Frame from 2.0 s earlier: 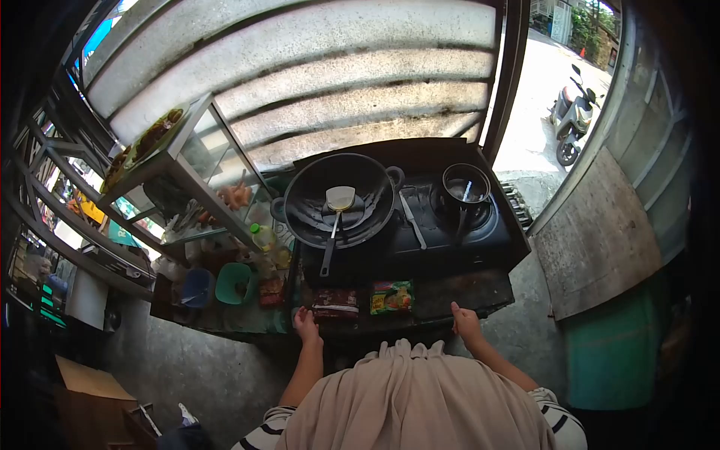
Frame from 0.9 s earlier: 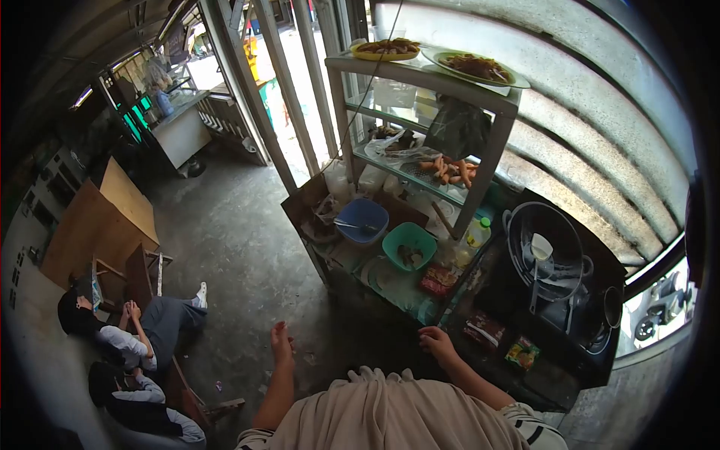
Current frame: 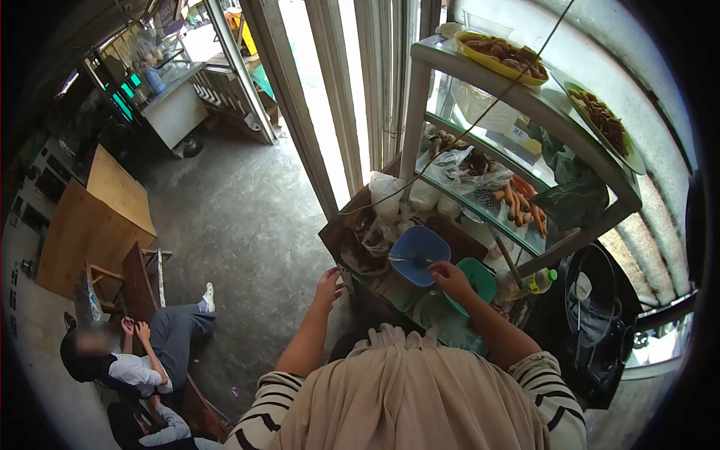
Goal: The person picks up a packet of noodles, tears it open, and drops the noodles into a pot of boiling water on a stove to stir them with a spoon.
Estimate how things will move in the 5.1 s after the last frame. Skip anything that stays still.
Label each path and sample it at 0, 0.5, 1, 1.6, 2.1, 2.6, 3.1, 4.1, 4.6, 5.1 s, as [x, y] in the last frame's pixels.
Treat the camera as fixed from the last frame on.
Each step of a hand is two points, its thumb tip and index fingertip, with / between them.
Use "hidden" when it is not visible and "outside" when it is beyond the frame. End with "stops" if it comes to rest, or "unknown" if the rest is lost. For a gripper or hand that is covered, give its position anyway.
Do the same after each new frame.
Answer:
translucent plastic bag of scraps: [362, 247] [365, 246] [371, 237] [360, 251] [360, 247] [357, 248] [361, 250] [356, 250] [363, 231] [360, 229]
left hand: [339, 272]/[339, 268] [357, 243]/[356, 222] [357, 253]/[361, 232] [355, 254]/[345, 242] [355, 259]/[350, 231] [352, 258]/[346, 230] [348, 254]/[348, 252] [341, 238]/[344, 243] [335, 217]/[335, 219] [323, 220]/[327, 220]
right hand: [434, 275]/[430, 269] [367, 244]/[368, 236] [396, 206]/[398, 207] [369, 239]/[367, 235] [369, 243]/[361, 234] [355, 245]/[359, 240] [362, 232]/[361, 222] [365, 244]/[361, 237] [401, 201]/[394, 197] [398, 198]/[398, 188]

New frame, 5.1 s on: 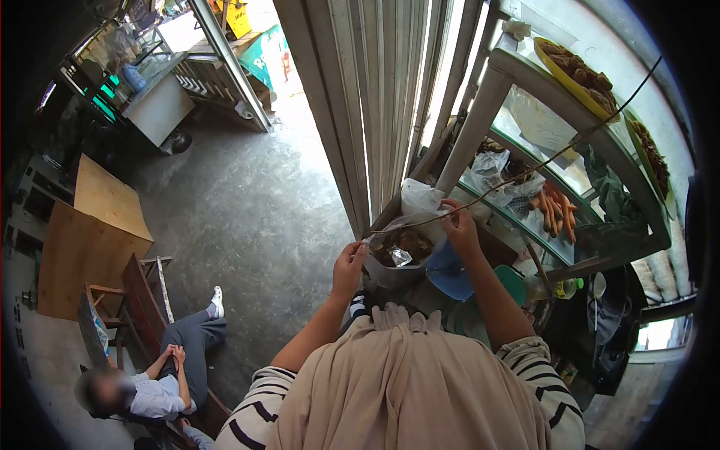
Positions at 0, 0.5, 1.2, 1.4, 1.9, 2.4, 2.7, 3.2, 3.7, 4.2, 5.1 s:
dark red noodle packet with white seam: hidden [545, 361] [545, 361] [545, 361] [545, 361] [545, 361] [545, 361] [545, 361] [545, 361] [546, 363] [581, 396]
left hand: [362, 246]/[364, 243] [323, 262]/[327, 267] [370, 324]/[363, 310] [395, 345]/[393, 332] [466, 358]/[461, 348] [522, 346]/[539, 331] [521, 340]/[537, 320] [530, 349]/[540, 330] [560, 386]/[567, 377] [552, 384]/[565, 369] [576, 417]/[584, 418]
right hand: [444, 217]/[443, 205] [473, 275]/[472, 273] [461, 432]/[466, 428] [461, 442]/[461, 443] outside [503, 430]/[504, 428] [511, 422]/[511, 420] [522, 447]/[520, 446] [547, 433]/[549, 430] outside [585, 408]/[581, 402]

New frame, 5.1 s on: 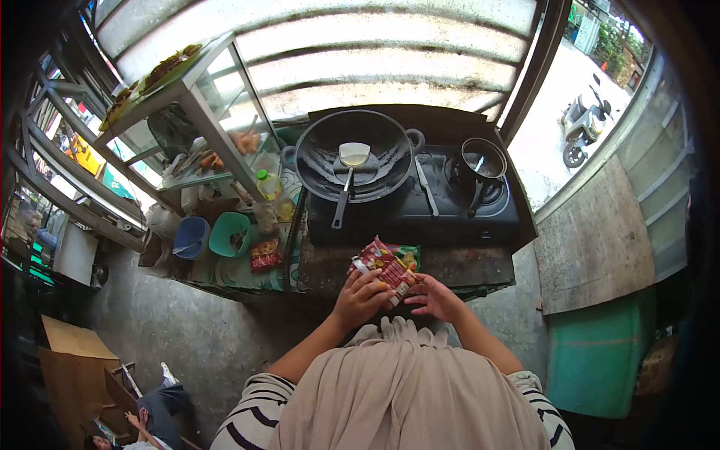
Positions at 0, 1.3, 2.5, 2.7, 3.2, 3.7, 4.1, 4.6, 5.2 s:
dark red noodle packet with white seam: [384, 270] [406, 277] [393, 284] [393, 288] [391, 295] [395, 290] [424, 285] [424, 292] [408, 292]
left hand: [384, 300]/[393, 295] [398, 274]/[399, 265] [385, 284]/[392, 283] [386, 286]/[392, 284] [384, 299]/[392, 295] [383, 288]/[395, 285] [425, 294]/[423, 276] [421, 294]/[423, 284] [399, 314]/[402, 306]
right hand: [421, 282]/[415, 278] [413, 272]/[401, 267] [407, 288]/[407, 271] [402, 302]/[405, 277] [406, 292]/[401, 280] [409, 287]/[405, 280] [428, 283]/[427, 283] [435, 290]/[438, 291] [414, 316]/[415, 310]

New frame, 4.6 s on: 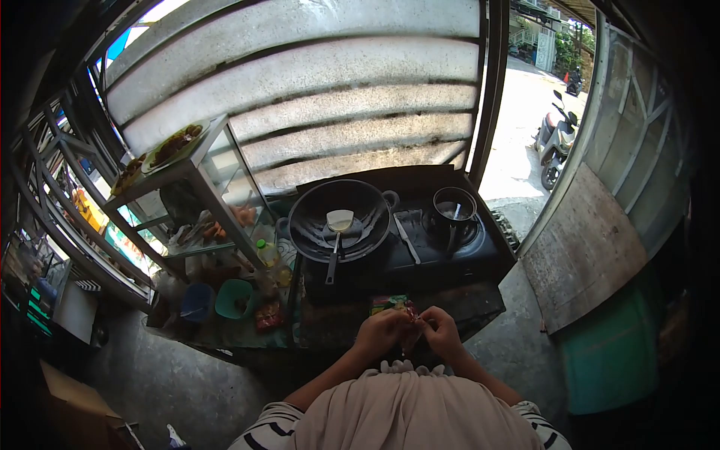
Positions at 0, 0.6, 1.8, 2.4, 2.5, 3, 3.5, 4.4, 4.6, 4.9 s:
dark red noodle packet with white seam: [412, 326] [395, 328] [366, 318] [323, 324] [314, 324] stops
green noodle packet: [389, 304] [389, 304] [389, 304] [387, 309] [387, 308] [386, 312] [335, 326] [179, 296] [195, 303] [215, 310]
left hand: [407, 326]/[407, 318] [389, 344]/[390, 337] [354, 312]/[373, 309] [304, 329]/[309, 329] [300, 334]/[303, 337] [271, 337]/[277, 335] [228, 333]/[236, 331] [181, 306]/[199, 297] [198, 313]/[201, 292] [219, 322]/[220, 299]
right hand: [418, 321]/[421, 321] [404, 346]/[403, 340] [372, 327]/[369, 322] [394, 313]/[403, 296] [392, 314]/[404, 296] [400, 315]/[406, 316] [354, 329]/[353, 329] [184, 306]/[184, 291] [201, 306]/[208, 298] [224, 315]/[230, 311]

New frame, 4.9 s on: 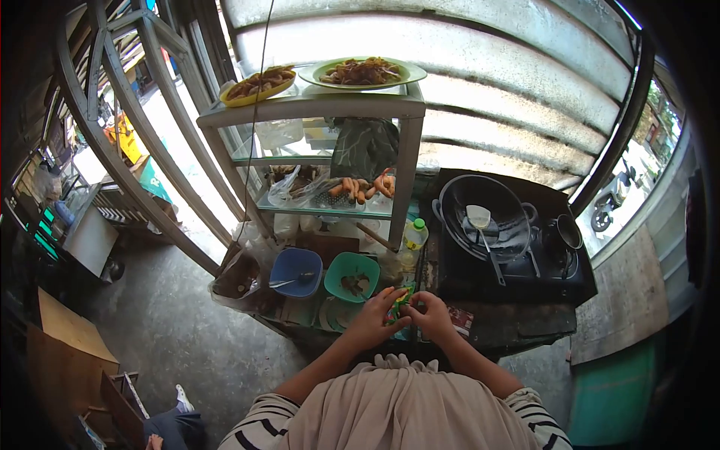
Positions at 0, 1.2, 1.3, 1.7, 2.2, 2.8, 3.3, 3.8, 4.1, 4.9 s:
green noodle packet: [401, 304] [378, 314] [379, 316] [380, 323] [379, 320] [393, 334] [415, 309] [416, 309] [403, 312] [407, 315]
left hand: [409, 321]/[402, 289] [372, 319]/[369, 313] [375, 322]/[371, 316] [373, 329]/[370, 323] [373, 331]/[370, 325] [379, 331]/[380, 327] [403, 309]/[394, 304] [401, 312]/[392, 309] [383, 311]/[373, 310] [387, 318]/[378, 317]
right hand: [404, 309]/[410, 304] [384, 316]/[388, 313] [387, 319]/[390, 316] [391, 324]/[393, 321] [381, 335]/[384, 328] [412, 334]/[416, 329] [426, 318]/[435, 312] [437, 313]/[447, 311] [428, 312]/[437, 311] [439, 306]/[443, 306]

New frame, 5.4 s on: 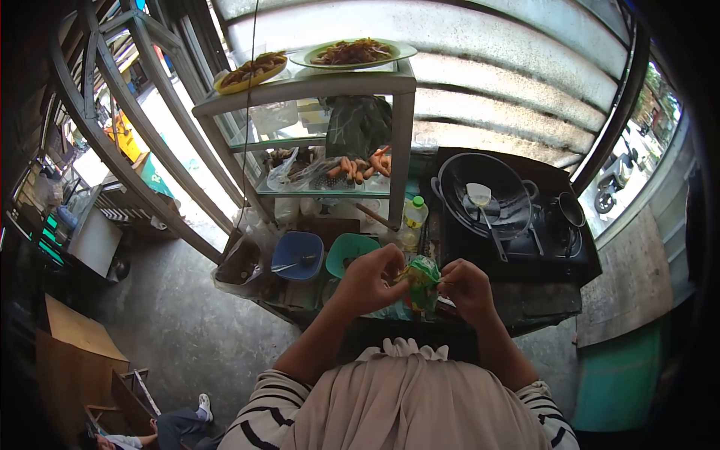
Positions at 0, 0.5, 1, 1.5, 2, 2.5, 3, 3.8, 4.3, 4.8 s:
dark red noodle packet with white seam: [446, 305] [446, 305] [446, 305] [446, 305] [446, 305] [446, 305] [446, 305] [446, 305] [480, 299] [504, 289]
green noodle packet: [421, 282] [426, 281] [425, 288] [430, 283] [426, 283] [449, 283] [509, 287] [512, 299] stops
left hand: [412, 280]/[398, 272] [405, 273]/[418, 263] [398, 280]/[421, 265] [414, 297]/[417, 286] [409, 297]/[418, 285] [431, 295]/[431, 288] [494, 296]/[494, 289] [477, 305]/[474, 300] [450, 303]/[443, 303] [475, 297]/[470, 292]
right hand: [437, 289]/[446, 284] [444, 285]/[452, 282] [447, 283]/[455, 280] [450, 280]/[459, 277] [452, 283]/[459, 281] [471, 283]/[476, 281] [524, 285]/[526, 283] [512, 296]/[513, 293] [524, 300]/[521, 294] [530, 302]/[526, 299]

